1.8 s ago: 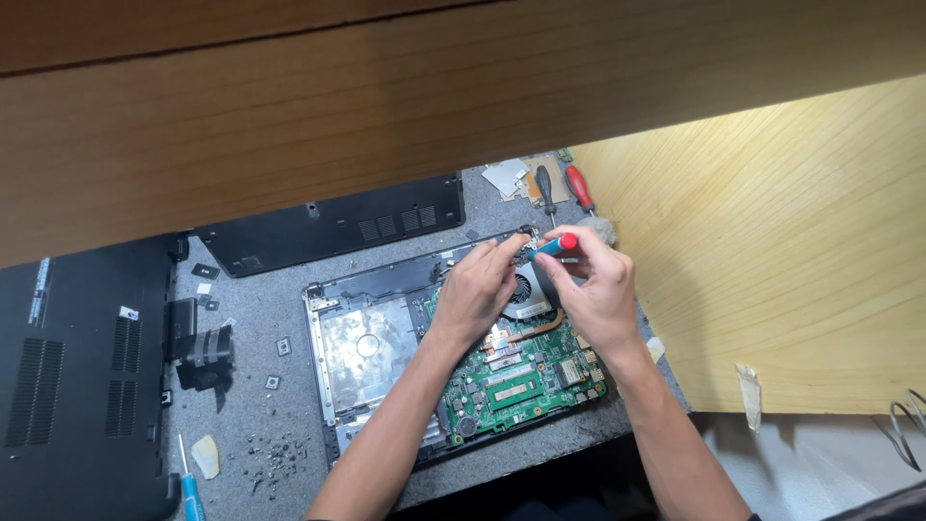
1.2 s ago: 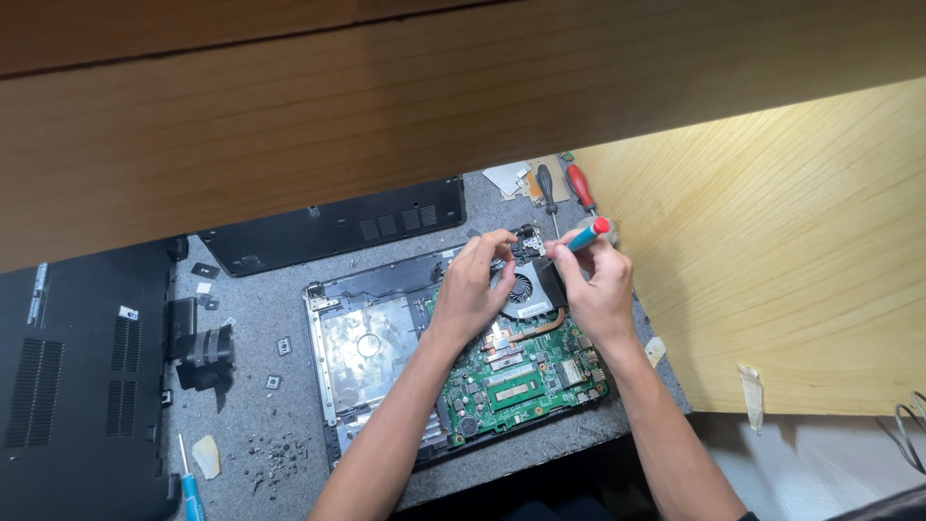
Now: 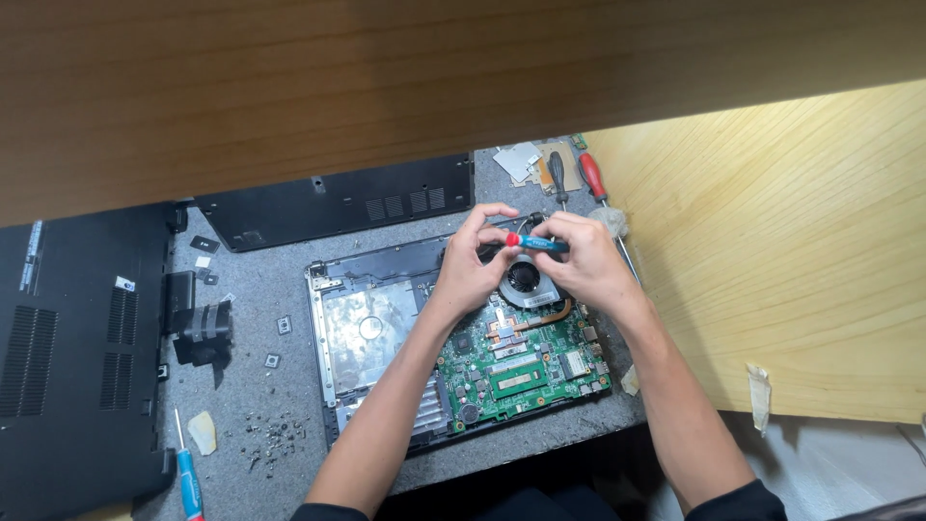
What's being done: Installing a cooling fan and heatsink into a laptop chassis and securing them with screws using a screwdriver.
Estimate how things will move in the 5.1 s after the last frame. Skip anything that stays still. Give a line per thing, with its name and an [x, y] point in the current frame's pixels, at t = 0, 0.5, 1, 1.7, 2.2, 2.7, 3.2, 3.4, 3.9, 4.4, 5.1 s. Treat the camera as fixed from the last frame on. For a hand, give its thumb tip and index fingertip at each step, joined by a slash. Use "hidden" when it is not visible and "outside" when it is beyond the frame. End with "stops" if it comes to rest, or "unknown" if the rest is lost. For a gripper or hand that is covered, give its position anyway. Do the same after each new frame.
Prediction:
teal screwdriver with red cap: [541, 243] [558, 231] [546, 232] [550, 236] [551, 240] [550, 241] [538, 243] [532, 246] [529, 237] [530, 235] [538, 235]
left hand: [520, 246]/[517, 214] [535, 289]/[520, 241] [537, 281]/[519, 252] [522, 315]/[517, 249] [520, 312]/[519, 249] [526, 304]/[520, 248] [525, 298]/[518, 250] stops
right hand: [536, 251]/[529, 240] [549, 248]/[546, 244] [543, 249]/[541, 246] [542, 249]/[538, 243] [543, 249]/[538, 242] [540, 248]/[534, 241] [536, 253]/[532, 243] [538, 254]/[532, 247] [529, 250]/[535, 251] stops

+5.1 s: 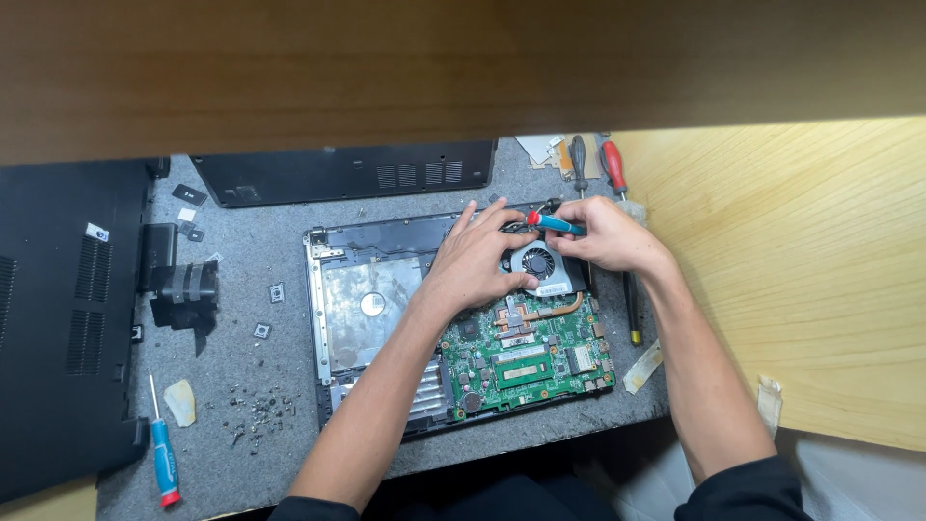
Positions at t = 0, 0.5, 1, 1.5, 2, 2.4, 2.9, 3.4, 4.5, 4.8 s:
teal screwdriver with red cap: [558, 224] [547, 225] [551, 229] [564, 224] [563, 222] [559, 223] [559, 223] [562, 219] [598, 218] [595, 217]
right hand: [557, 249]/[556, 246] [550, 243]/[567, 246] [551, 244]/[556, 242] [554, 245]/[554, 244] [552, 243]/[552, 243] [553, 244]/[557, 243] [555, 246]/[553, 242] [551, 243]/[548, 240] [570, 220]/[570, 225] [566, 220]/[568, 226]

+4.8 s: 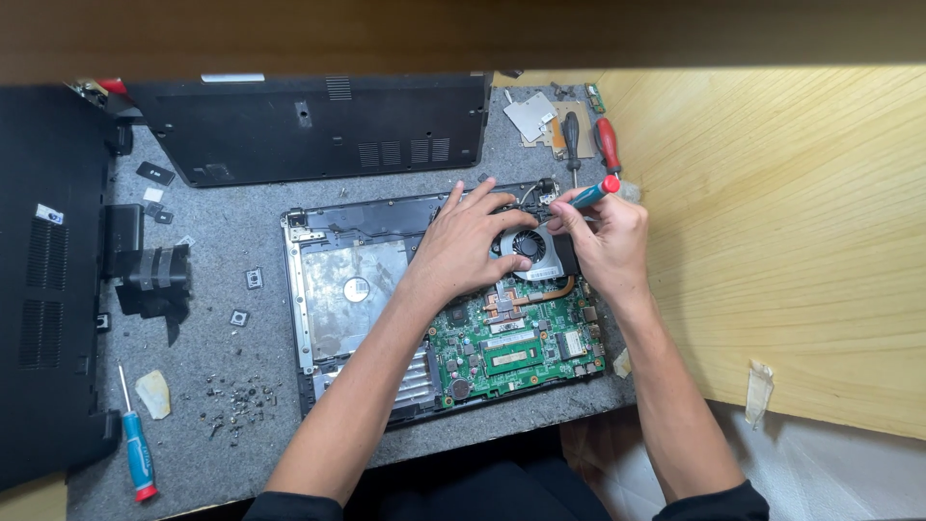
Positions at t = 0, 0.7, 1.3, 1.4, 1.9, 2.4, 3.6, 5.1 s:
teal screwdriver with red cap: [587, 197] [575, 191] [582, 193] [581, 194] [591, 205] [572, 203] [565, 211] hidden
left hand: [534, 267]/[535, 225] [544, 229]/[545, 220] [559, 223]/[566, 214] [563, 222]/[567, 213] [565, 222]/[575, 222] [559, 216]/[573, 209] [563, 220]/[574, 215] [550, 222]/[570, 225]
right hand: [558, 200]/[559, 206] [537, 201]/[556, 202] [563, 205]/[580, 193] [561, 202]/[591, 197] [585, 212]/[584, 205] [572, 201]/[589, 197] [553, 191]/[609, 206] [561, 205]/[581, 206]

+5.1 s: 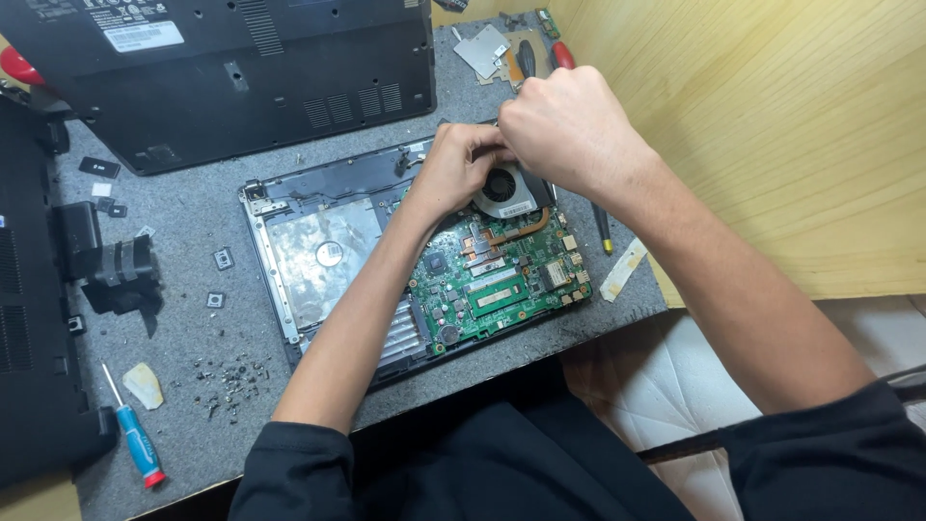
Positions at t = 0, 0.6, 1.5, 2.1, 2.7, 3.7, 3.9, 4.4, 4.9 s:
teal screwdriver with red cap: hidden hidden hidden hidden [557, 164] [557, 148] [552, 142] [547, 143] [543, 139]
left hand: [506, 153]/[527, 152] [513, 149]/[531, 141] [513, 149]/[527, 150] [505, 132]/[520, 112] [498, 151]/[498, 150] [499, 189]/[483, 167] [500, 186]/[490, 166] [502, 182]/[498, 166] [503, 181]/[499, 165]
right hand: [515, 133]/[535, 130] [521, 123]/[551, 115] [513, 121]/[536, 103] [510, 129]/[557, 102] [547, 162]/[558, 159] [551, 157]/[541, 138] [558, 147]/[541, 138] stops

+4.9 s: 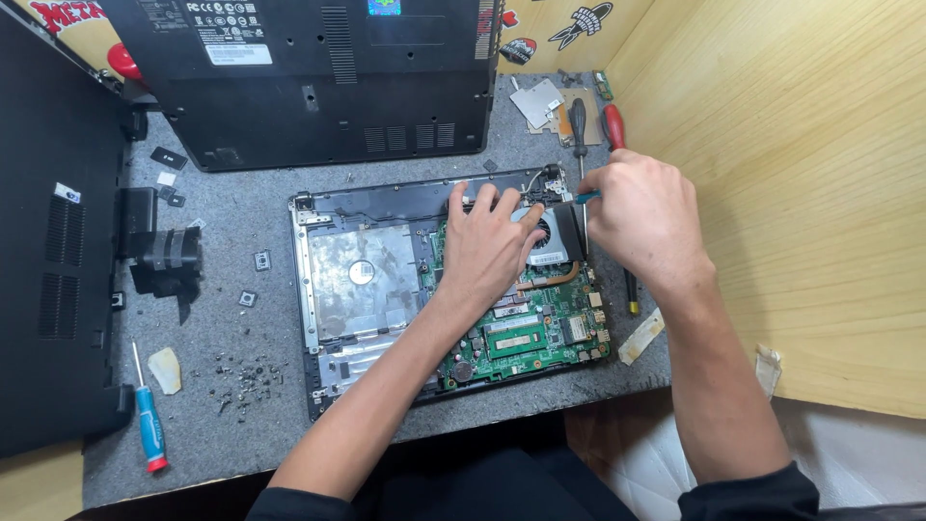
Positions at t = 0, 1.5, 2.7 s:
right hand: [599, 203]/[587, 197] [580, 173]/[569, 178] [550, 176]/[557, 184]

